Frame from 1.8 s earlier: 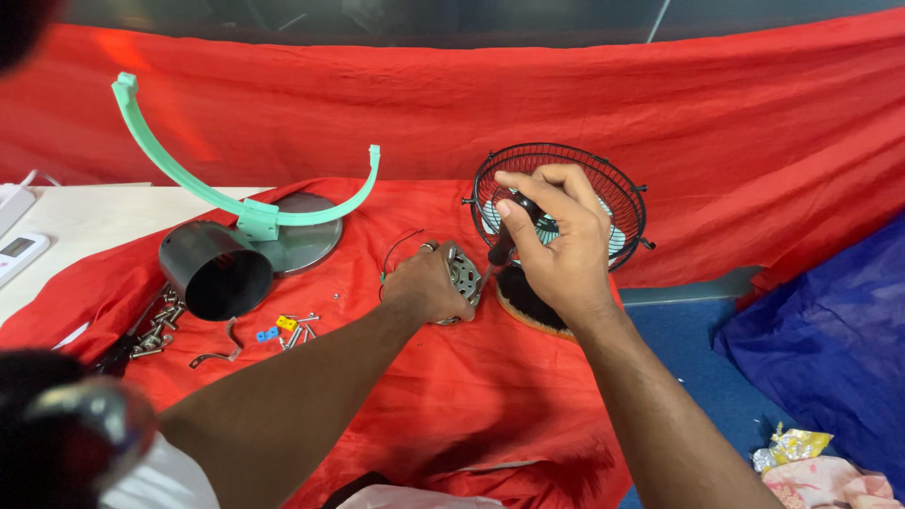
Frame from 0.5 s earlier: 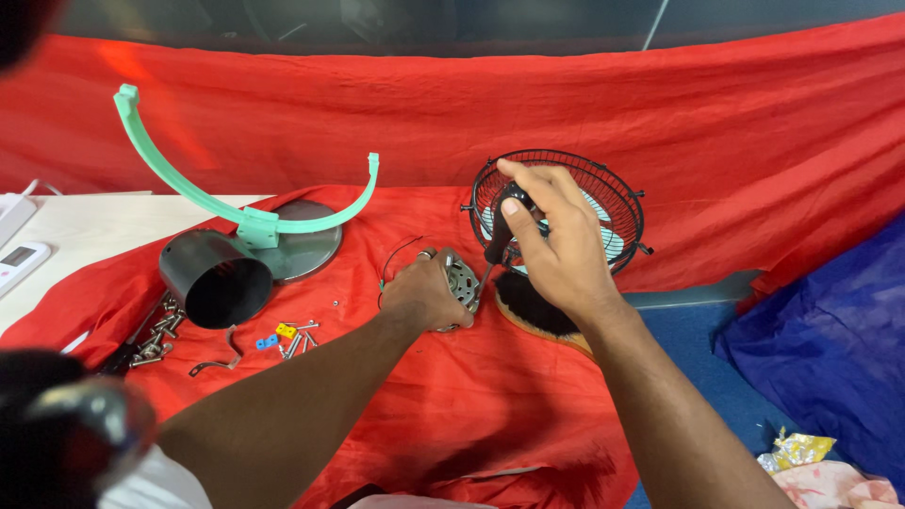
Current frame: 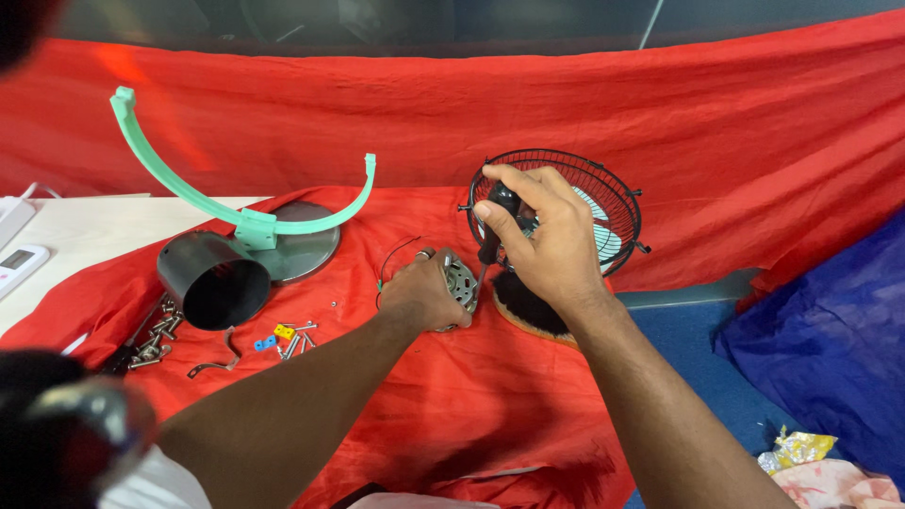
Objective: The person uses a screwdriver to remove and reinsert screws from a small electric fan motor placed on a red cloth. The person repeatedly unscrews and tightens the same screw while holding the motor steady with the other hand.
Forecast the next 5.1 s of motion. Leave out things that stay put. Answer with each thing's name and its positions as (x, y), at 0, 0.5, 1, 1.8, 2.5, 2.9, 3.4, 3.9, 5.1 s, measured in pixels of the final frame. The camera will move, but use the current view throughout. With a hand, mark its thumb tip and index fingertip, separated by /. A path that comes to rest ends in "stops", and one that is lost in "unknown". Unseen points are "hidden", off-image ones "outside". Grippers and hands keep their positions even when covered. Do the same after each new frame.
black-handled screwdriver: (492, 240) (497, 243) (491, 240) (490, 244) (494, 242) (498, 244) (493, 230) (488, 223) (485, 221)
metal fan motor with wires: (450, 288) (450, 289) (450, 290) (449, 291) (451, 292) (452, 292) (446, 301) stops
left hand: (460, 326)/(448, 267) (458, 326)/(447, 269) (458, 328)/(449, 269) (456, 329)/(450, 271) (461, 331)/(452, 269) (459, 330)/(450, 270) (460, 325)/(435, 269) (440, 300)/(459, 274) (463, 332)/(469, 292)
right hand: (483, 209)/(491, 172) (488, 204)/(498, 170) (479, 214)/(487, 174) (499, 216)/(488, 166) (503, 217)/(493, 169) (512, 208)/(511, 157) (506, 201)/(501, 152) (503, 197)/(498, 146) (500, 190)/(497, 142)

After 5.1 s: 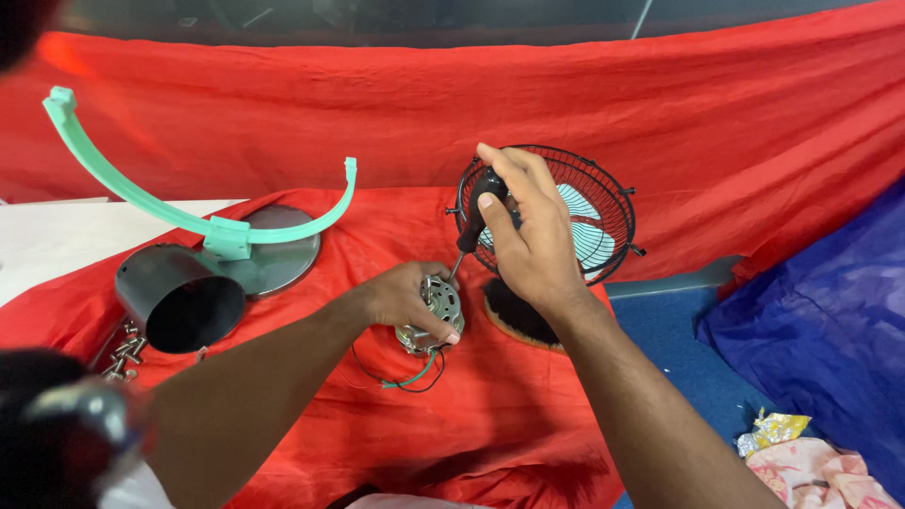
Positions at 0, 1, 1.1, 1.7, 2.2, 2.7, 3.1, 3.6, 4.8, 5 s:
right hand: (486, 198)/(482, 147) (467, 199)/(469, 150) (469, 201)/(466, 145) (472, 202)/(468, 145) (469, 194)/(466, 139) (463, 195)/(462, 136) (452, 203)/(458, 152) (455, 202)/(456, 150) (463, 200)/(474, 150) (469, 190)/(464, 136)

